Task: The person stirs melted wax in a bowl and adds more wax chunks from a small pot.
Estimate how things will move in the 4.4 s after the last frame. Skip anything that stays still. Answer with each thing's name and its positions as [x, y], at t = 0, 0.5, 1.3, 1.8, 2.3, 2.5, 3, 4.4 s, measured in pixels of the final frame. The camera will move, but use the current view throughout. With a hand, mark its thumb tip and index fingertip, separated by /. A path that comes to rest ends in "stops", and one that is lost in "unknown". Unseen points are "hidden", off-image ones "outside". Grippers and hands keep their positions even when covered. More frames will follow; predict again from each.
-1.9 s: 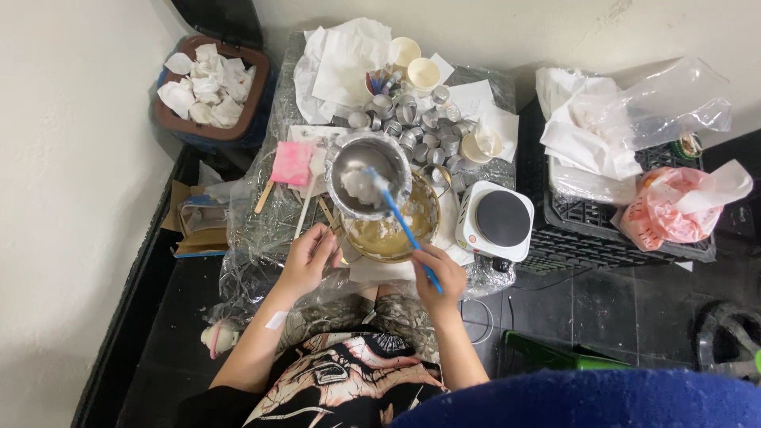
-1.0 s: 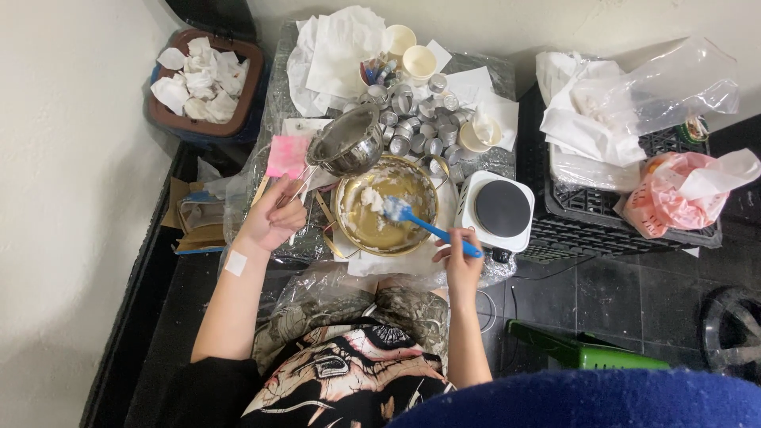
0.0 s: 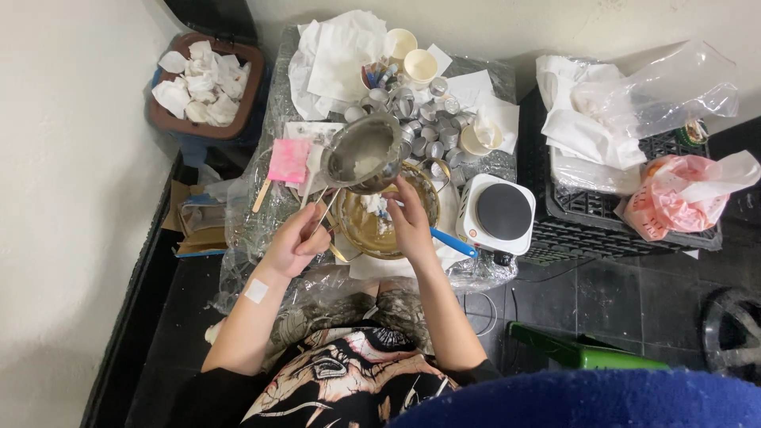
small steel melting pot with wire handle: [363, 152] [372, 158] [366, 158] [377, 178] [377, 176] [377, 179] [377, 178] [371, 164]
crumpled white tissue: [486, 127] [486, 127] [486, 127] [486, 127] [486, 127] [486, 127] [486, 127] [515, 121]
left hand: [306, 205]/[317, 219] [335, 214]/[343, 230] [336, 219]/[341, 233] [349, 242]/[350, 250] [348, 242]/[347, 251] [349, 243]/[347, 253] [343, 239]/[346, 249] [338, 235]/[349, 219]
right hand: [389, 204]/[394, 175] [392, 211]/[389, 187] [427, 204]/[414, 203] [400, 188]/[403, 180] [403, 186]/[406, 180] [403, 183]/[409, 184] [401, 184]/[417, 188] [554, 135]/[552, 128]

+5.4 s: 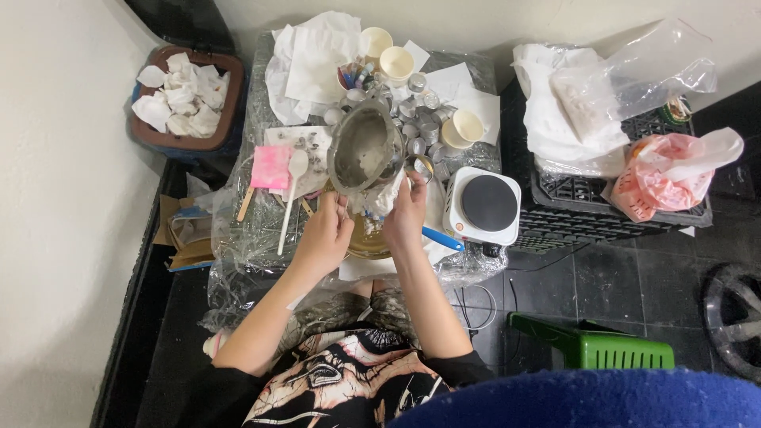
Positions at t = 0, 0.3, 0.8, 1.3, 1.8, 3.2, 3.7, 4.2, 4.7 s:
small steel melting pot with wire handle: [364, 149] [379, 151] [377, 147] [363, 142] [371, 147] [369, 140] [371, 149] [367, 131] [378, 126]
crumpled white tissue: [389, 194] [393, 197] [394, 192] [388, 188] [407, 187] [390, 195] [385, 200] [404, 177] [396, 182]
left hand: [351, 218]/[342, 206] [365, 213]/[353, 205] [371, 202]/[357, 195] [345, 195]/[347, 203] [362, 201]/[350, 188] [367, 202]/[354, 195] [363, 200]/[349, 195] [334, 187]/[330, 188] [364, 187]/[355, 194]
right hand: [409, 179]/[413, 166] [420, 176]/[399, 160] [404, 182]/[388, 184] [393, 186]/[384, 185] [396, 183]/[395, 178] [380, 199]/[387, 195] [383, 206]/[393, 202] [397, 186]/[414, 172] [386, 185]/[392, 176]

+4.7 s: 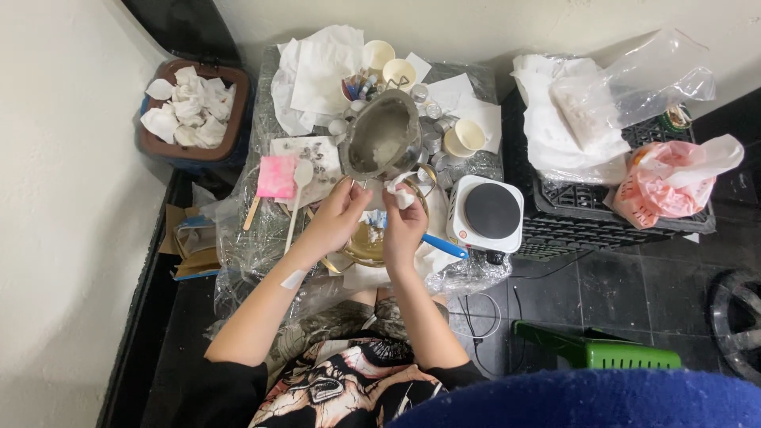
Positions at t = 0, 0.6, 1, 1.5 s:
crumpled white tissue: [401, 190] [408, 192] [400, 190] [422, 175]
left hand: [369, 195]/[360, 202] [368, 198]/[371, 194] [354, 194]/[353, 195] [347, 195]/[349, 202]
right hand: [390, 194]/[396, 185] [392, 192]/[402, 177] [383, 190]/[392, 180] [409, 190]/[423, 186]

